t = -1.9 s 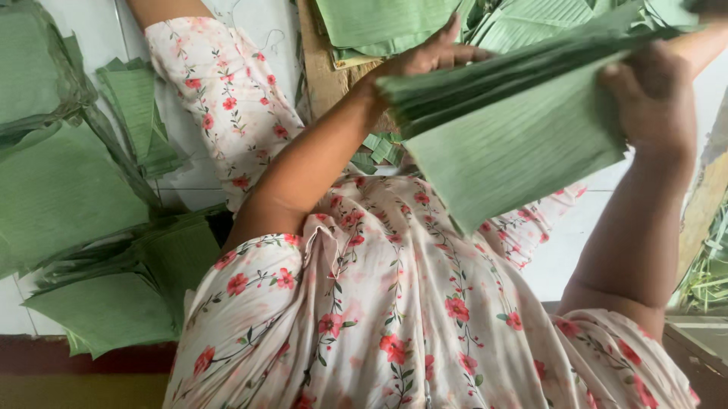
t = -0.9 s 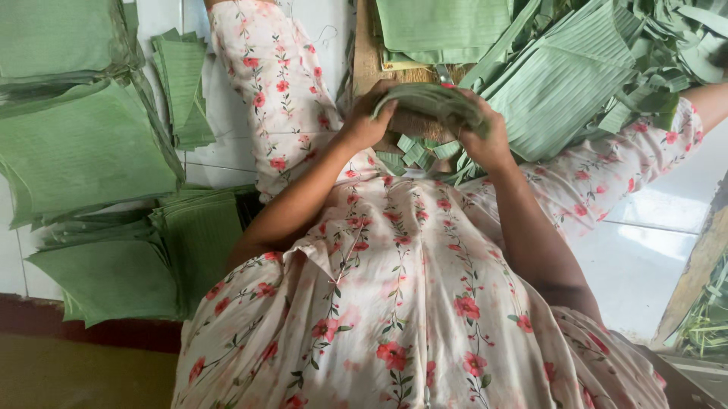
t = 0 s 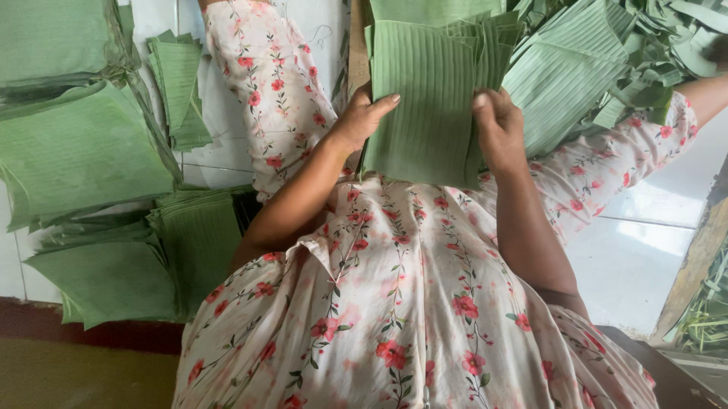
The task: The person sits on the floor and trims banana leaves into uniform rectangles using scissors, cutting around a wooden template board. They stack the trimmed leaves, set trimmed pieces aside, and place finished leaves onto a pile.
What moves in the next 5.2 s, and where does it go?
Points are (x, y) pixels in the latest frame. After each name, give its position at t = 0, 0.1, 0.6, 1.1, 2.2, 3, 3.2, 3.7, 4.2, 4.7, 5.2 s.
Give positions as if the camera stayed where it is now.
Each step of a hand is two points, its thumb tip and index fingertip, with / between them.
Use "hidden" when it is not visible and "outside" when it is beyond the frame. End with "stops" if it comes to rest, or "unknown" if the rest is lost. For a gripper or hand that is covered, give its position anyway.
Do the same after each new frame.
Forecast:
stack of banana leaf sheets: (432, 102) (426, 104) (370, 104) (340, 87) (445, 102) (499, 6) (446, 20) (443, 31) (439, 29) (448, 19) (447, 10)
red-handled knife: (437, 89) (437, 89) (437, 89) (437, 89) (437, 89) (437, 89) (439, 90) (443, 90) (434, 128) (439, 142) (439, 142)
left hand: (396, 98)/(403, 83) (394, 103)/(400, 91) (352, 99)/(359, 85) (310, 86)/(314, 70) (394, 100)/(408, 88) (343, 93)/(351, 79) (350, 95)/(357, 85) (373, 83)/(362, 57) (378, 11)/(354, 7) outside/(377, 5) outside
right hand: (472, 104)/(475, 97) (460, 103)/(471, 106) (489, 68)/(494, 71) (574, 79)/(624, 58) (486, 80)/(478, 77) outside (462, 12)/(451, 10) (449, 111)/(462, 84) (446, 149)/(449, 124) (464, 56)/(463, 47) (471, 28)/(467, 39)

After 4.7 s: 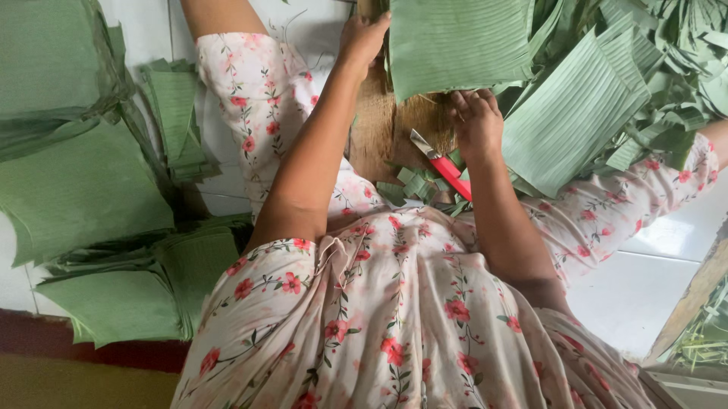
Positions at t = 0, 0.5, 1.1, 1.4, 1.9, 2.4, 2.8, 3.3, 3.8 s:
stack of banana leaf sheets: (458, 45) (457, 39) (451, 11) (460, 27) (445, 28) (426, 30) (407, 32) stops
stack of ribbed banana leaves: (571, 114) (571, 114) (571, 114) (571, 114) (571, 114) (557, 115) (538, 109) (631, 136) (619, 138)
left hand: (395, 9)/(383, 27) (396, 19)/(378, 19) outside outside unknown
right hand: (474, 86)/(473, 75) (482, 59)/(478, 67) (467, 10)/(477, 10) (473, 39)/(479, 36) (511, 84)/(521, 67) (586, 105)/(619, 107) (549, 113)/(572, 113) (597, 169)/(630, 149) (629, 160)/(668, 137)

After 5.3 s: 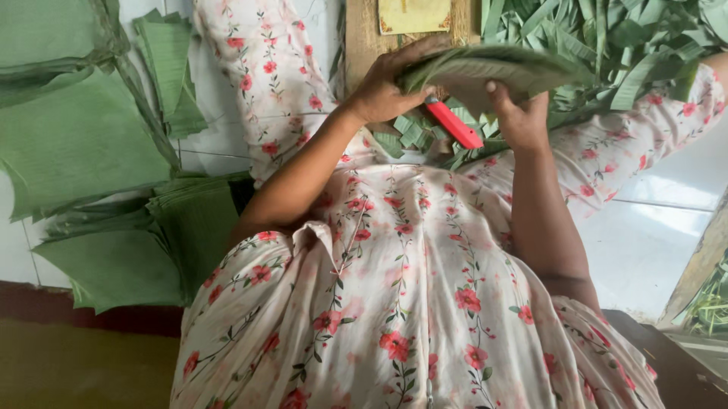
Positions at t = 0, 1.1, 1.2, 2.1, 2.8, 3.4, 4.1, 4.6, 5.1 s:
stack of ribbed banana leaves: (495, 70) (371, 56) (352, 54) (256, 51) (277, 47) (363, 55) (418, 51) (458, 26) (458, 26)
red-handled knife: (450, 120) (426, 123) (430, 123) (412, 89) (416, 79) (529, 23) (597, 63) (473, 63) (506, 40)
yellow printed template card: (414, 15) (414, 15) (414, 15) (414, 15) (425, 25) (486, 27) (529, 27) (411, 45) (414, 47)
left hand: (428, 85)/(436, 55) (331, 25)/(332, 19) (299, 21)/(300, 14) (234, 69)/(221, 47) (241, 59)/(227, 30) (319, 49)/(322, 30) (372, 2)/outside (411, 71)/(416, 29) (422, 82)/(415, 29)
right hand: (487, 87)/(498, 60) (441, 137)/(435, 109) (446, 128)/(437, 109) (411, 94)/(428, 60) (402, 99)/(439, 50) (496, 53)/(537, 38) (565, 74)/(572, 69) (468, 67)/(476, 69) (511, 65)/(523, 35)

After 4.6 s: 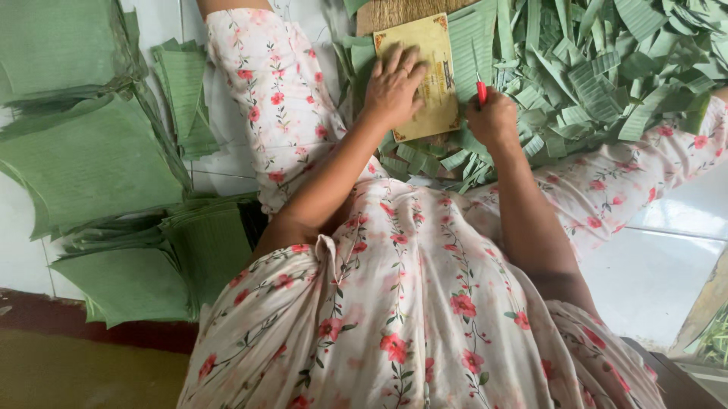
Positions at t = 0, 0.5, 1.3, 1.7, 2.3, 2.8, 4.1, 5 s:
red-handled knife: (481, 89) (514, 67) (453, 54) (464, 100) (490, 140) (527, 90) (437, 63) (432, 68)
left hand: (419, 96)/(424, 56) (429, 106)/(423, 56) (414, 107)/(423, 58) (423, 108)/(424, 57) (423, 105)/(422, 51) (423, 107)/(414, 59) (423, 109)/(409, 49) (421, 111)/(410, 50)
right hand: (475, 93)/(484, 95) (518, 92)/(531, 63) (456, 89)/(462, 38) (463, 135)/(472, 90) (495, 181)/(500, 142) (501, 126)/(518, 90) (444, 85)/(453, 57) (446, 84)/(456, 51)

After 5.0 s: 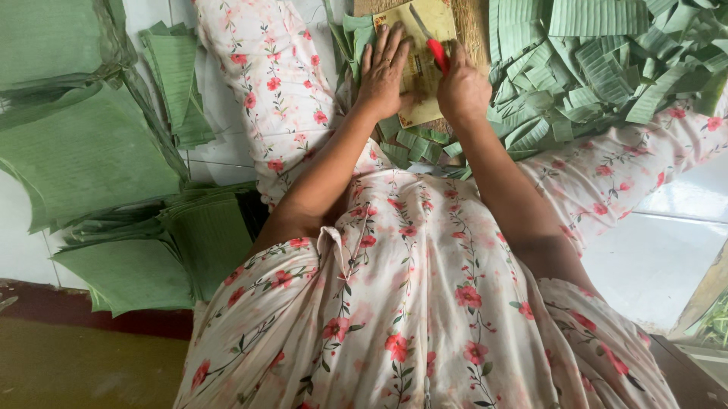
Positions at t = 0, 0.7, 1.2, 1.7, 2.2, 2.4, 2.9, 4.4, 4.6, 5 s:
stack of ribbed banana leaves: (358, 45) (363, 45) (387, 51) (306, 22) (311, 75) (342, 100) (411, 113) (417, 107) (424, 114) (407, 83)
red-handled knife: (433, 48) (494, 22) (479, 63) (504, 42) (473, 65) (524, 58) (481, 180) (467, 147) (580, 92) (532, 64)
yellow printed template card: (417, 62) (432, 59) (392, 46) (389, 67) (385, 92) (412, 131) (367, 74) (366, 95) (351, 98) (326, 92)
single banana leaf piece: hidden hidden hidden (409, 71) (417, 66) (428, 72) (434, 127) (422, 110) hidden hidden
left hand: (422, 94)/(410, 29) (427, 62)/(426, 22) (453, 66)/(449, 65) (291, 56)/(289, 51) (287, 116)/(290, 108) (324, 134)/(326, 127) (402, 133)/(408, 137) (403, 154)/(406, 157) (396, 152)/(401, 158) (379, 134)/(385, 132)
right hand: (448, 65)/(458, 29) (462, 42)/(479, 20) (463, 81)/(503, 31) (497, 56)/(511, 36) (453, 83)/(471, 83) (484, 67)/(493, 61) (455, 175)/(464, 167) (454, 153)/(443, 141) (527, 93)/(529, 77) (520, 79)/(531, 60)

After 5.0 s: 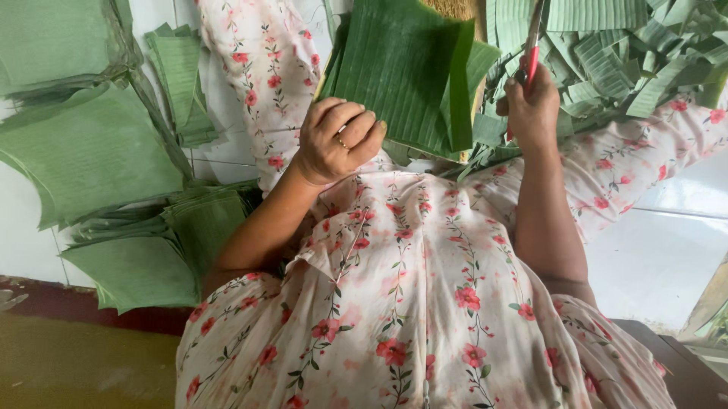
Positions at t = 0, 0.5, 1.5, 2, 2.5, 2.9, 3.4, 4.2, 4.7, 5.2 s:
stack of ribbed banana leaves: (400, 74) (414, 64) (437, 54) (442, 53) (442, 53) (442, 53) (442, 53) (442, 53) (370, 66) (372, 64)
red-handled knife: (531, 59) (493, 88) (523, 60) (467, 69) (470, 60) (444, 8) (445, 18) (476, 131) (425, 92) (420, 98)
yellow printed template card: (322, 85) (336, 71) (392, 58) (398, 60) (412, 58) (409, 56) (411, 60) (418, 67) (409, 54) (412, 53)
left hand: (375, 127)/(381, 125) (389, 119)/(394, 116) (384, 87)/(352, 58) (420, 101)/(395, 37) (428, 96)/(408, 34) (419, 96)/(405, 36) (415, 93)/(404, 39) (421, 90)/(403, 27) (366, 41)/(361, 42) (372, 46)/(357, 36)
right hand: (519, 74)/(529, 55) (492, 97)/(496, 72) (510, 97)/(538, 57) (467, 110)/(477, 68) (471, 106)/(479, 59) (449, 54)/outside (452, 72)/(455, 18) (488, 168)/(488, 126) (439, 125)/(442, 92) (432, 127)/(438, 92)

